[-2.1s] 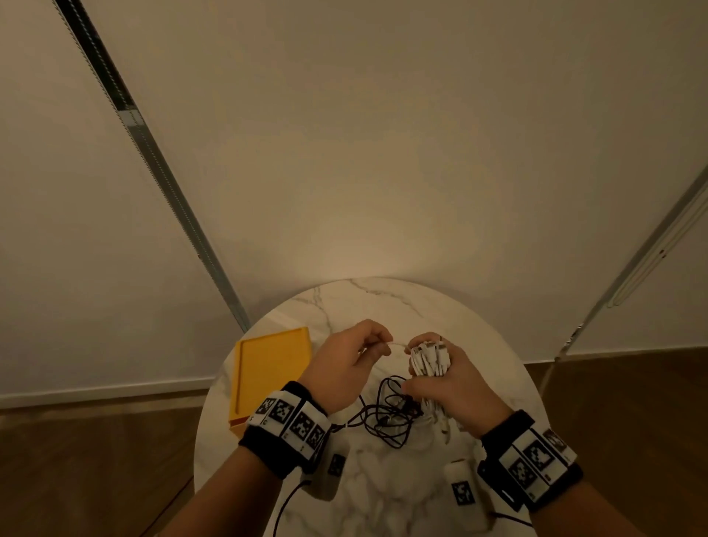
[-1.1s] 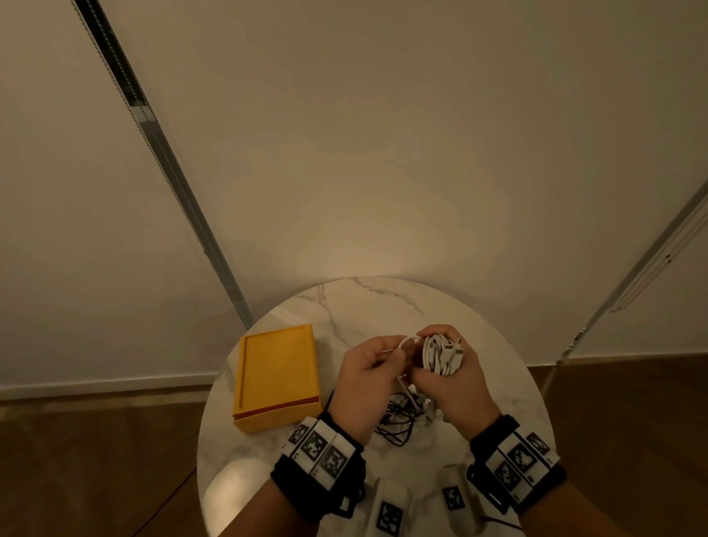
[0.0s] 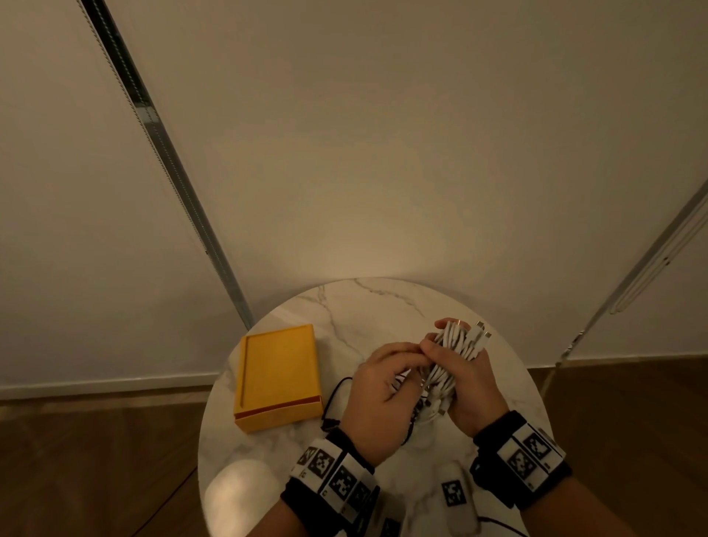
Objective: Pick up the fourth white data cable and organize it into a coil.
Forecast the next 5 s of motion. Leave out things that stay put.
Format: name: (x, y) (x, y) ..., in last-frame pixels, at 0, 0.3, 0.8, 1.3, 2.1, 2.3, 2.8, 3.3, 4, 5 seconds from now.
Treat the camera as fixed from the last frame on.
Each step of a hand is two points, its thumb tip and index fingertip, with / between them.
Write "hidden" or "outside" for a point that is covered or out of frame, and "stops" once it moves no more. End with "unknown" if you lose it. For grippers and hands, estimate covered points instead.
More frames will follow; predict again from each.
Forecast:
bundle of coiled white cables: (451, 360) (452, 365) (447, 369) (427, 381) (400, 387) (393, 388) (442, 376) (452, 384) (468, 389) (486, 373)
left hand: (413, 369)/(434, 360) (415, 377)/(435, 393) (410, 377)/(413, 385) (407, 390)/(399, 350) (381, 393)/(384, 327) (402, 354)/(412, 346) (409, 371)/(413, 366) (436, 390)/(439, 358) (445, 398)/(455, 375) (475, 400)/(486, 380)
right hand: (419, 345)/(432, 325) (423, 354)/(436, 332) (421, 359)/(428, 337) (408, 370)/(397, 351) (378, 414)/(370, 389) (379, 418)/(372, 390) (419, 374)/(427, 372) (427, 367)/(431, 363) (431, 371)/(439, 351) (461, 358)/(465, 344)

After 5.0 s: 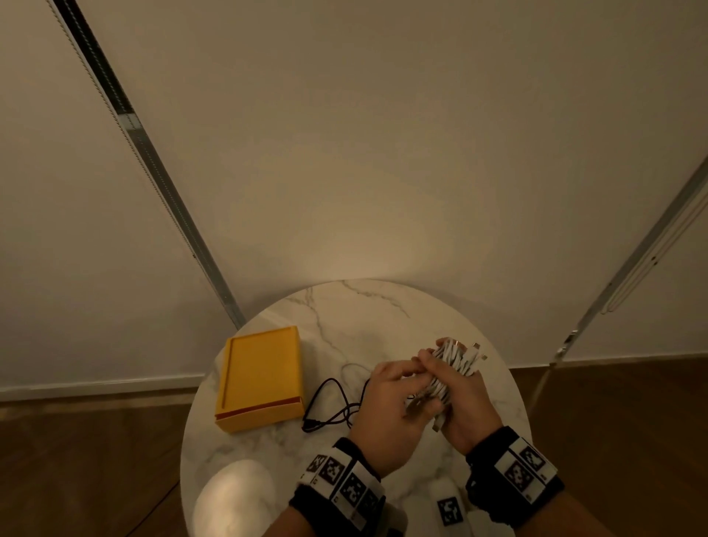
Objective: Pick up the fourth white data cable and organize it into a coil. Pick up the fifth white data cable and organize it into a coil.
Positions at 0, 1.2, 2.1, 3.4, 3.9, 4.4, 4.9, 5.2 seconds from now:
bundle of coiled white cables: (446, 373) (436, 368) (419, 433) (433, 372) (447, 303) (419, 361) (406, 360) (412, 352)
white data cable: (353, 372) (353, 372) (353, 372) (394, 366) (390, 270) (393, 355) (361, 346) (330, 354)
left hand: (435, 400)/(446, 380) (436, 400)/(441, 382) (395, 450)/(398, 413) (369, 422)/(368, 401) (357, 448)/(367, 413) (393, 365)/(390, 345) (357, 336)/(369, 346) (315, 352)/(311, 337)
right hand: (419, 358)/(429, 344) (412, 364)/(416, 355) (408, 461)/(415, 418) (413, 374)/(416, 376) (437, 293)/(419, 283) (398, 372)/(397, 361) (381, 369)/(383, 348) (387, 346)/(392, 335)

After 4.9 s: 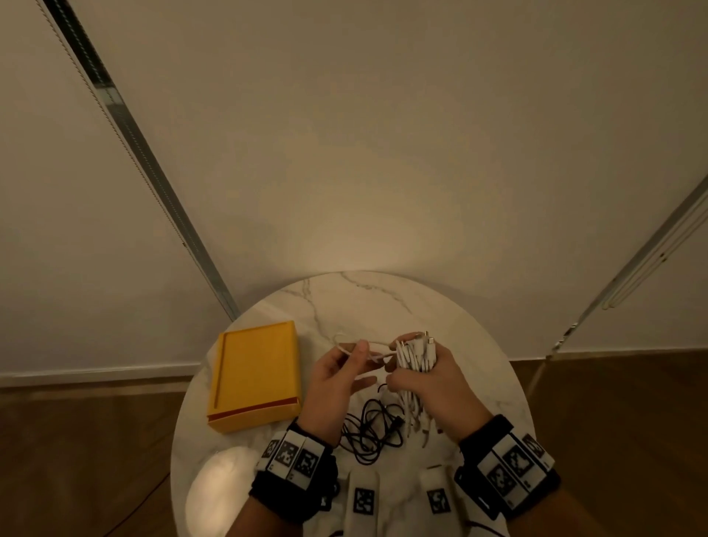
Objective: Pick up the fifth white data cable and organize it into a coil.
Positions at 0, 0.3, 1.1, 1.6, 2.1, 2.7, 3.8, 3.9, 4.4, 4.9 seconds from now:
bundle of coiled white cables: (417, 371) (424, 362) (394, 399) (403, 392) (400, 391) (407, 398) (416, 400) (417, 404) (410, 404) (423, 390)
white data cable: (365, 350) (331, 358) (314, 349) (312, 358) (365, 338) (385, 362) (395, 358) (403, 359) (399, 356) (394, 353)
left hand: (364, 343)/(375, 353) (317, 359)/(312, 342) (316, 350)/(312, 340) (282, 363)/(268, 327) (371, 400)/(381, 390) (389, 380)/(387, 353) (394, 389)/(387, 360) (400, 392)/(399, 365) (368, 375)/(387, 328) (392, 353)/(395, 353)
right hand: (390, 381)/(391, 357) (397, 355)/(401, 342) (369, 413)/(360, 383) (384, 393)/(370, 366) (389, 367)/(370, 352) (387, 355)/(372, 366) (386, 364)/(373, 374) (383, 371)/(374, 370) (395, 407)/(375, 388) (397, 379)/(392, 370)

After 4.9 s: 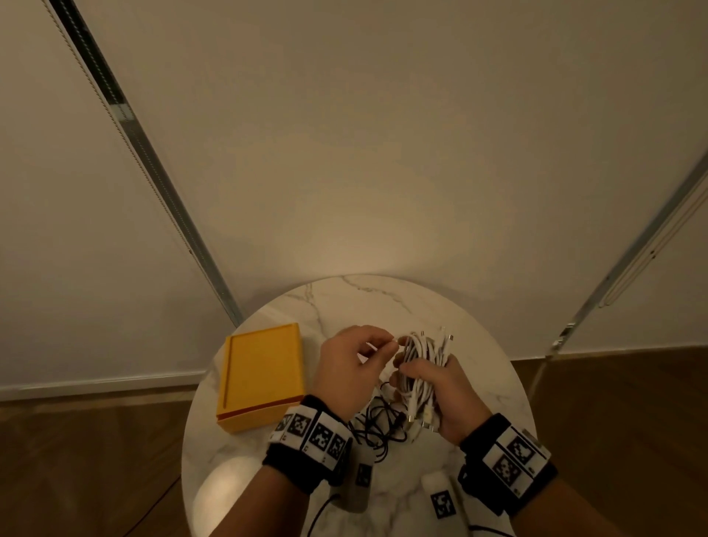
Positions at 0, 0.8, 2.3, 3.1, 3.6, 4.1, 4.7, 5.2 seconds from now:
bundle of coiled white cables: (424, 376) (423, 379) (428, 354) (426, 367) (417, 378) (418, 380) (417, 382) (428, 365)
white data cable: (396, 345) hidden (399, 393) hidden hidden hidden hidden (392, 400)
left hand: (393, 343)/(396, 342) (397, 345)/(399, 338) (402, 388)/(378, 403) (385, 333)/(399, 348) (383, 343)/(399, 336) (383, 339)/(399, 339) (393, 346)/(404, 340) (390, 370)/(402, 398)
right hand: (399, 367)/(394, 359) (400, 373)/(386, 344) (401, 364)/(415, 337) (397, 371)/(402, 336) (393, 387)/(386, 350) (387, 388)/(383, 357) (390, 387)/(386, 364) (406, 361)/(403, 336)

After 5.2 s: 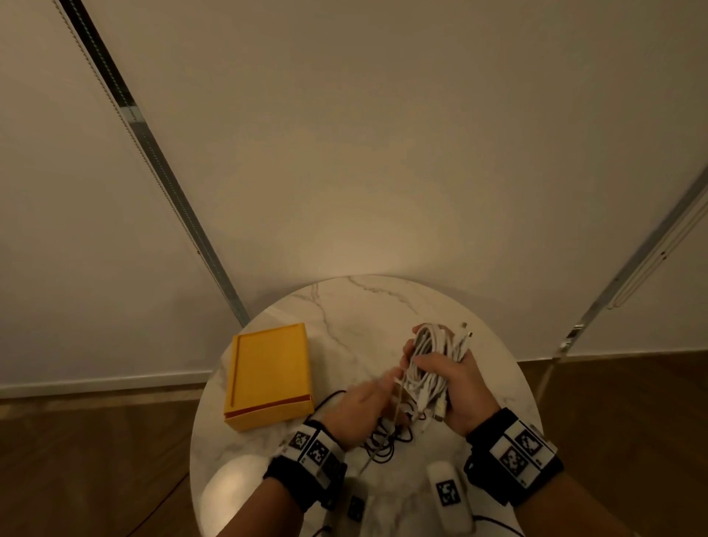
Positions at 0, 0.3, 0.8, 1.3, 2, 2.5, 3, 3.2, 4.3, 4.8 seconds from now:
bundle of coiled white cables: (435, 365) (459, 351) (423, 361) (421, 383) (411, 382) (414, 383) (433, 366) (435, 368) (443, 361) (438, 355)
white data cable: (398, 401) (417, 392) (403, 400) (391, 358) hidden hidden hidden hidden (410, 381) (413, 394)
left hand: (397, 370)/(409, 399) (411, 430)/(416, 426) (413, 399)/(402, 398) (410, 365)/(403, 357) (392, 344)/(389, 341) (393, 348)/(401, 339) (419, 376)/(413, 368) (417, 391)/(418, 379) (407, 384)/(408, 404) (403, 391)/(407, 392)
right hand: (412, 361)/(410, 337) (438, 338)/(445, 319) (401, 373)/(407, 334) (415, 333)/(391, 333) (390, 395)/(379, 372) (393, 395)/(380, 364) (419, 364)/(401, 333) (432, 359)/(408, 334) (443, 342)/(430, 325) (412, 364)/(431, 334)

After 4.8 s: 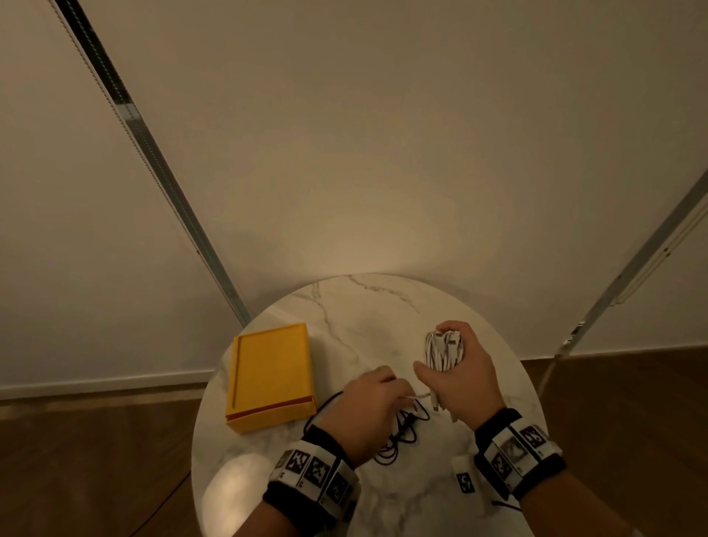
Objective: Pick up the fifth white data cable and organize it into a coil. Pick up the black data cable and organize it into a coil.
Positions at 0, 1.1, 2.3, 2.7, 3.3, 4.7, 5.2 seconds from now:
bundle of coiled white cables: (444, 357) (434, 379) (437, 372) (449, 359) (444, 357) (416, 451) (418, 451)
white data cable: (418, 396) (396, 354) hidden hidden hidden hidden hidden
black data cable: (399, 428) (399, 428) (399, 428) (399, 428) (399, 428) (373, 406) (369, 382)
left hand: (408, 394)/(412, 395) (415, 354)/(419, 339) (411, 338)/(410, 333) (458, 378)/(455, 378) (459, 389)/(452, 362) (363, 447)/(373, 443) (351, 392)/(361, 388)
right hand: (417, 366)/(437, 336) (410, 388)/(398, 349) (414, 367)/(408, 349) (436, 347)/(422, 345) (433, 346)/(413, 343) (401, 459)/(407, 456) (402, 455)/(405, 455)

